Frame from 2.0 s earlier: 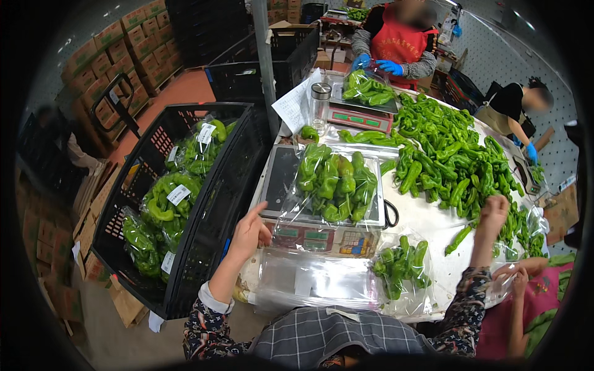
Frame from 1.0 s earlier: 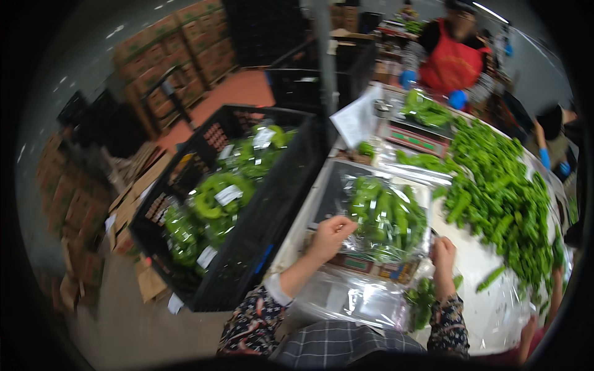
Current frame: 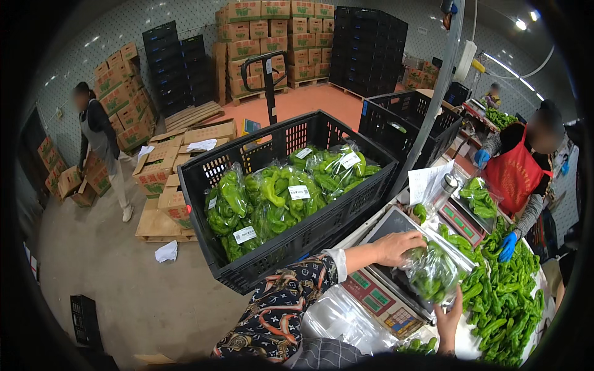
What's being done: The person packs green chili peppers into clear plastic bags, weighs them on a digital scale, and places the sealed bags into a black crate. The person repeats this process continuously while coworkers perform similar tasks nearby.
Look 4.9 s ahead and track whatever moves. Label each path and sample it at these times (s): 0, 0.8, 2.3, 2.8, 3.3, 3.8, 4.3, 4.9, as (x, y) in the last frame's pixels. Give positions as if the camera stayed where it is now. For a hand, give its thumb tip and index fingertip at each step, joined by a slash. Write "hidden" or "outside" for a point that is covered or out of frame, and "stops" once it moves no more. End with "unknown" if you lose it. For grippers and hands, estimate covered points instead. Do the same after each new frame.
full clear bag of green peppers: (432, 271) (393, 340) (308, 152) (296, 157) (319, 161) (315, 155) stops
partly filled clear bag of green peppers: (418, 347) (418, 347) (418, 347) (418, 347) (418, 347) (454, 354) (440, 268) (440, 275)
left hand: (408, 261)/(422, 242) (392, 334)/(387, 307) (315, 167)/(311, 150) (282, 163)/(269, 163) (337, 179)/(338, 166) (440, 263)/(447, 244) (416, 257)/(420, 246) (424, 283)/(428, 258)
right hand: (436, 304)/(456, 283) (440, 324)/(430, 319) outside outside outside (502, 332)/(490, 326) (471, 275)/(460, 268) (426, 370)/(425, 364)

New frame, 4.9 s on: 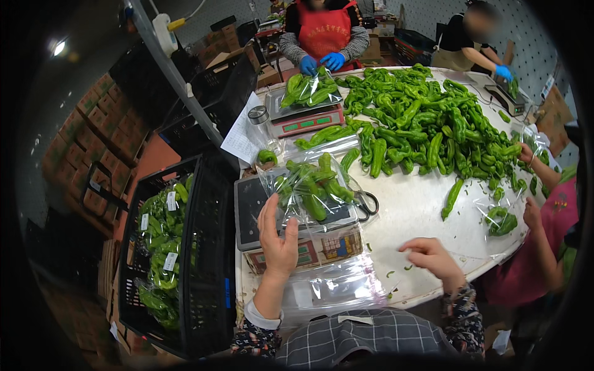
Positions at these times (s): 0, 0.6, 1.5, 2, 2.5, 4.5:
long green chili pepper: (451, 198) (451, 198) (451, 198) (451, 189) (434, 141) (319, 206)
left hand: (293, 219)/(275, 199) (292, 235)/(274, 216) (287, 238)/(269, 217) (281, 245)/(261, 222) (269, 257)/(259, 240) (286, 216)/(283, 210)
right hand: (408, 257)/(401, 253) (397, 254)/(394, 261) (501, 278)/(510, 269) (441, 202)/(454, 192) (421, 167)/(429, 144) (312, 222)/(314, 207)

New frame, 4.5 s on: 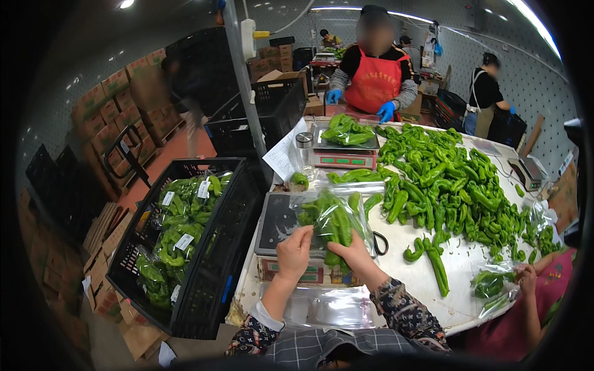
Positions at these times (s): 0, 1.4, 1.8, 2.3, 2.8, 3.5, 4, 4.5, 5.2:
long green chili pepper: (342, 232) (309, 224) stops
small curled green pepper: (414, 251) (414, 251) (414, 251) (413, 253) (398, 262) hidden hidden hidden hidden
stubby bent green pepper: (440, 240) (440, 240) (440, 240) (440, 240) (440, 240) (440, 240) (442, 239) (418, 241) (421, 246)
left hand: (312, 232)/(311, 226) (325, 253)/(327, 247) (315, 265)/(310, 254) (361, 297)/(364, 291) (338, 277)/(342, 262) (335, 254)/(334, 249) (366, 287)/(373, 274) (349, 272)/(355, 258) (328, 253)/(328, 249)
right hand: (332, 245)/(335, 233) (323, 236)/(324, 224) (335, 267)/(333, 253) (426, 254)/(422, 244) (396, 269)/(404, 264) (341, 236)/(350, 228) (440, 242)/(444, 235) (430, 250)/(430, 241) (334, 249)/(331, 238)

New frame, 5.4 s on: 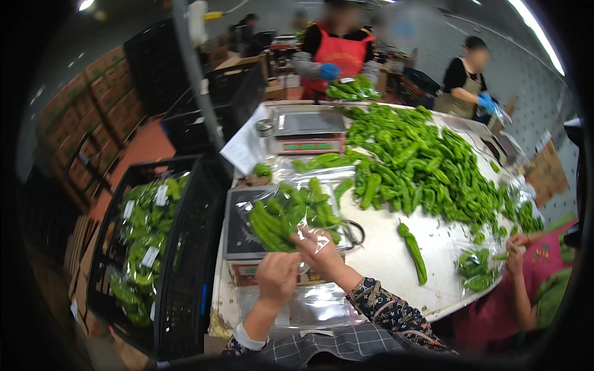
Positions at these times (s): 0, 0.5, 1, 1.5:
partly filled clear bag of green peppers: (292, 216) (308, 214) (310, 217) (315, 216)
left hand: (297, 258)/(297, 255) (296, 262)/(296, 256) (284, 260)/(286, 255) (292, 259)/(295, 256)
right hand: (304, 250)/(296, 237) (413, 238)/(412, 234) (408, 206)/(418, 202) (432, 203)/(439, 203)

